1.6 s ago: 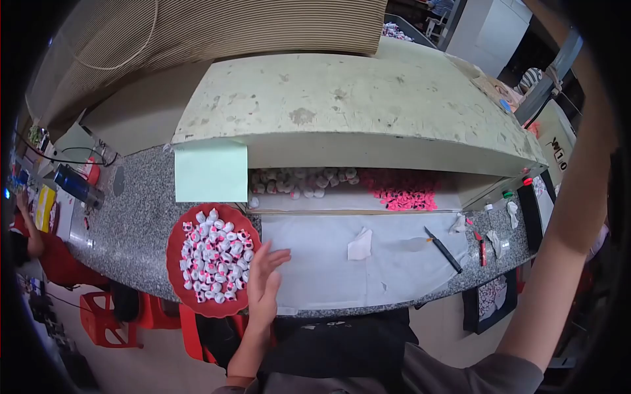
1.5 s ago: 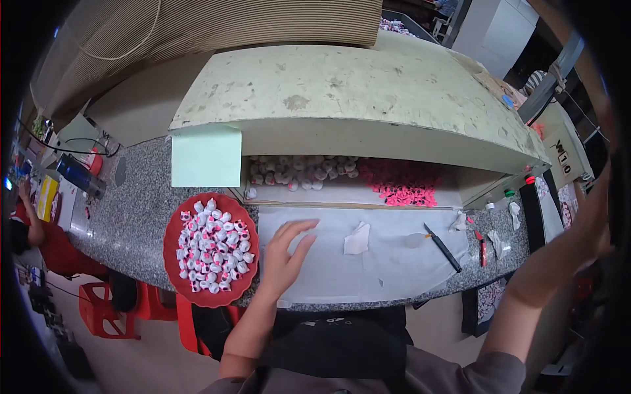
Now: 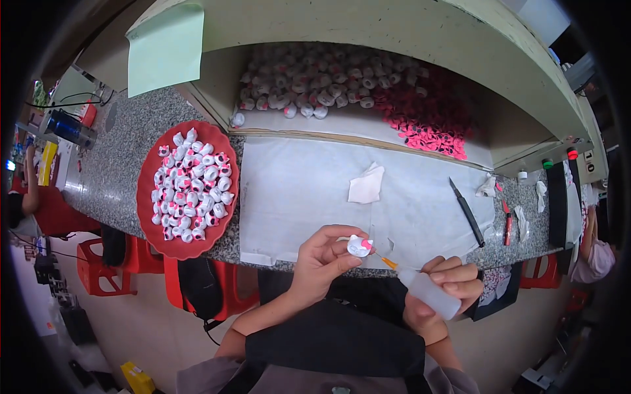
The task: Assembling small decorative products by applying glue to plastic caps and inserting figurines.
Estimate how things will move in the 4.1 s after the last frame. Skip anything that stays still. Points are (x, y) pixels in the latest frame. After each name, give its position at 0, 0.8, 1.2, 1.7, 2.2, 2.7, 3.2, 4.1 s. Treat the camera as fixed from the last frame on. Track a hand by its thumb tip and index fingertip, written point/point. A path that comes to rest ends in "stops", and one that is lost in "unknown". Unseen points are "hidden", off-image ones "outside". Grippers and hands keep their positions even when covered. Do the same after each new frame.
translucent glue bottle with orange nozzle: (428, 292) (396, 291) (398, 291) (402, 288) (399, 288) (399, 290) (444, 186) (392, 239)
white cat head figurine with pink bow: (360, 246) (358, 244) (359, 244) (360, 245) (360, 245) (361, 245) (323, 223) (351, 228)
left hand: (359, 261)/(355, 235) (357, 260)/(353, 234) (359, 260)/(355, 234) (359, 260)/(355, 234) (362, 262)/(359, 235) (362, 260)/(361, 235) (329, 239)/(319, 213) (353, 245)/(347, 219)
right hand: (420, 315)/(449, 287) (374, 320)/(417, 300) (378, 320)/(418, 301) (379, 314)/(421, 299) (377, 317)/(419, 298) (371, 318)/(415, 300) (431, 196)/(443, 178) (367, 237)/(367, 228)

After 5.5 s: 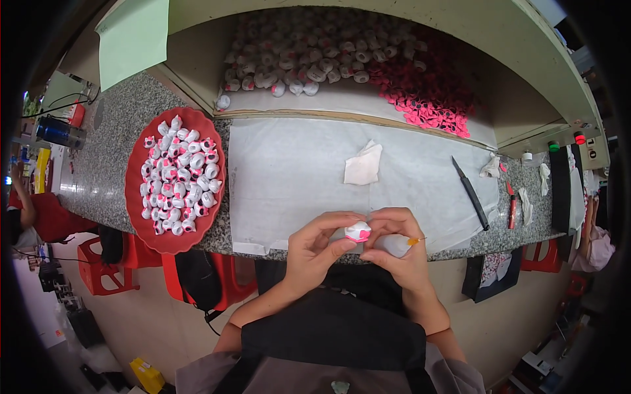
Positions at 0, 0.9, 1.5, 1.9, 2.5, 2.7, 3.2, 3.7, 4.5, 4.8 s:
translucent glue bottle with orange nozzle: (394, 245) (399, 242) (398, 243) (393, 242) (396, 224) (415, 218) (424, 218) (419, 282) (400, 284) (398, 283)
white cat head figurine with pink bow: hidden hidden hidden hidden hidden hidden (325, 125) (348, 219) stops
left hand: (351, 244)/(352, 223) (355, 249)/(357, 233) (354, 248)/(357, 226) (351, 246)/(352, 225) (206, 197)/(189, 175) (297, 123)/(295, 94) (327, 130)/(329, 115) (347, 233)/(347, 201) (346, 234)/(347, 203) (347, 237)/(348, 206)
right hand: (364, 254)/(373, 226) (362, 251)/(368, 233) (365, 246)/(366, 226) (360, 247)/(362, 230) (371, 233)/(383, 187) (401, 231)/(412, 200) (421, 229)/(421, 202) (394, 302)/(435, 278) (373, 298)/(413, 286) (368, 297)/(407, 286)

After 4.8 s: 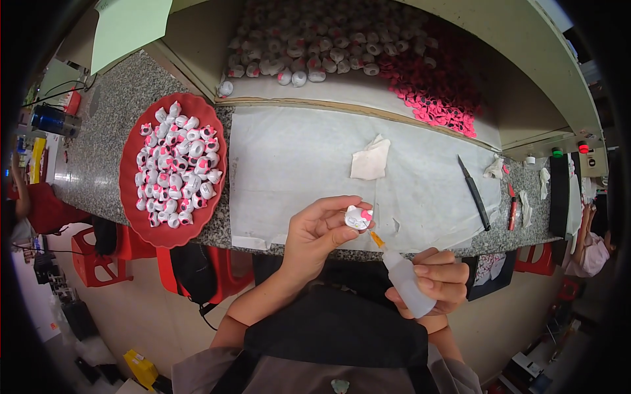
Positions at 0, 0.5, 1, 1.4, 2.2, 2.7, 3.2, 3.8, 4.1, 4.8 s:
translucent glue bottle with orange nozzle: (408, 283) (408, 283) (407, 283) (448, 217) (415, 177) (417, 218) (412, 230) (400, 235) stops
white cat head figurine with pink bow: (358, 218) (361, 217) (360, 219) (322, 195) (350, 195) (358, 208) (364, 216) (362, 223) (369, 230) (367, 224)
tiny pink sunglasses piece: hidden hidden hidden hidden (369, 171) (383, 204) (369, 233) (362, 232) (368, 239) (368, 233)
left hand: (355, 234)/(357, 201) (358, 234)/(358, 202) (359, 237)/(361, 208) (326, 212)/(316, 183) (351, 211)/(344, 177) (359, 228)/(353, 196) (358, 228)/(362, 208) (357, 239)/(359, 212) (361, 241)/(366, 222) (357, 238)/(366, 214)
right hand: (375, 297)/(418, 286) (379, 295)/(423, 286) (377, 299)/(422, 285) (428, 223)/(458, 208) (380, 178)/(388, 174) (388, 212)/(390, 204) (378, 237)/(385, 230) (368, 242)/(380, 221) (365, 247)/(376, 224) (368, 240)/(374, 220)

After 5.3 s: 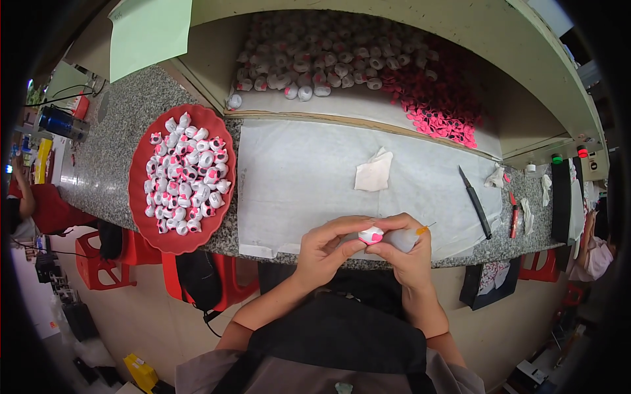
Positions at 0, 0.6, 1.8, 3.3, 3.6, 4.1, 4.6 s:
translucent glue bottle with orange nozzle: (402, 239) (404, 241) (446, 230) (413, 293) (414, 293) (410, 293) (411, 287)
white cat head figurine with pink bow: hidden hidden (372, 149) (364, 231) (366, 231) (367, 234) (363, 230)
left hand: (360, 247)/(367, 226) (363, 249)/(371, 232) (372, 159)/(376, 141) (360, 246)/(362, 215) (362, 247)/(364, 216) (364, 252)/(369, 223) (361, 248)/(365, 222)
right hand: (368, 249)/(377, 228) (372, 248)/(378, 233) (443, 241)/(451, 214) (382, 311)/(426, 297) (383, 307)/(428, 298) (380, 306)/(426, 299) (384, 307)/(429, 289)

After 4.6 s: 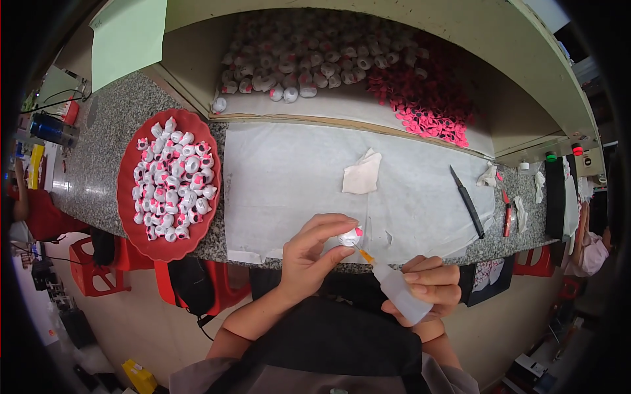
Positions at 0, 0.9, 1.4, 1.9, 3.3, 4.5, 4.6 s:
translucent glue bottle with orange nozzle: (400, 293) (412, 154) (402, 241) (399, 246) (389, 227) (424, 285) (407, 298)
white cat head figurine with pink bow: (350, 235) (299, 207) (350, 228) (354, 237) hidden hidden hidden
left hand: (349, 253)/(352, 227) (304, 223)/(292, 192) (346, 240)/(347, 219) (349, 250)/(352, 227) (203, 196)/(189, 170) (340, 238)/(335, 203) (340, 246)/(336, 210)
right hand: (373, 313)/(418, 295) (409, 145)/(409, 140) (368, 248)/(372, 241) (367, 245)/(377, 234) (363, 237)/(372, 195) (401, 305)/(440, 279) (377, 312)/(424, 296)

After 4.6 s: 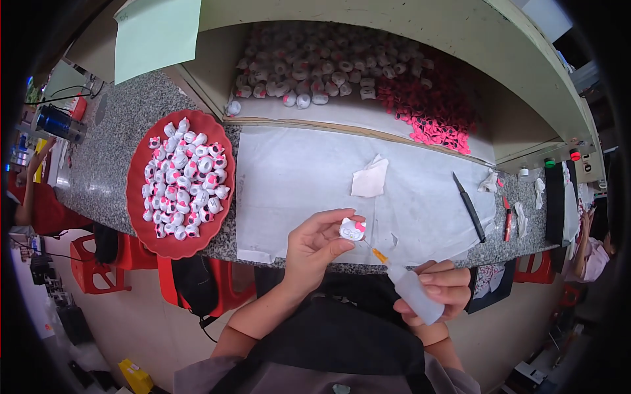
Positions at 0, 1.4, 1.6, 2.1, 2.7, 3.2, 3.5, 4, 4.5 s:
translucent glue bottle with orange nozzle: (415, 294) (400, 295) (404, 295) (436, 175) (420, 123) (416, 252) (414, 247) (401, 253) (404, 262)
white cat head figurine with pink bow: (352, 230) (359, 238) (357, 236) (320, 210) (322, 209) (361, 234) (370, 242) (370, 248) (372, 257)
tiny pink sunglasses piece: hidden hidden hidden hidden (403, 115) (374, 253) (372, 250) (368, 256) (370, 264)
left hand: (351, 244)/(348, 211) (357, 252)/(359, 225) (356, 251)/(358, 224) (324, 225)/(312, 195) (322, 222)/(312, 194) (357, 247)/(358, 223) (364, 255)/(370, 236) (363, 261)/(369, 241) (366, 268)/(369, 250)
right hand: (386, 307)/(431, 291) (372, 315)/(410, 297) (375, 314)/(415, 295) (424, 178)/(432, 164) (410, 124)/(407, 114) (382, 256)/(388, 250) (380, 254)/(388, 247) (367, 263)/(376, 237) (369, 271)/(376, 251)

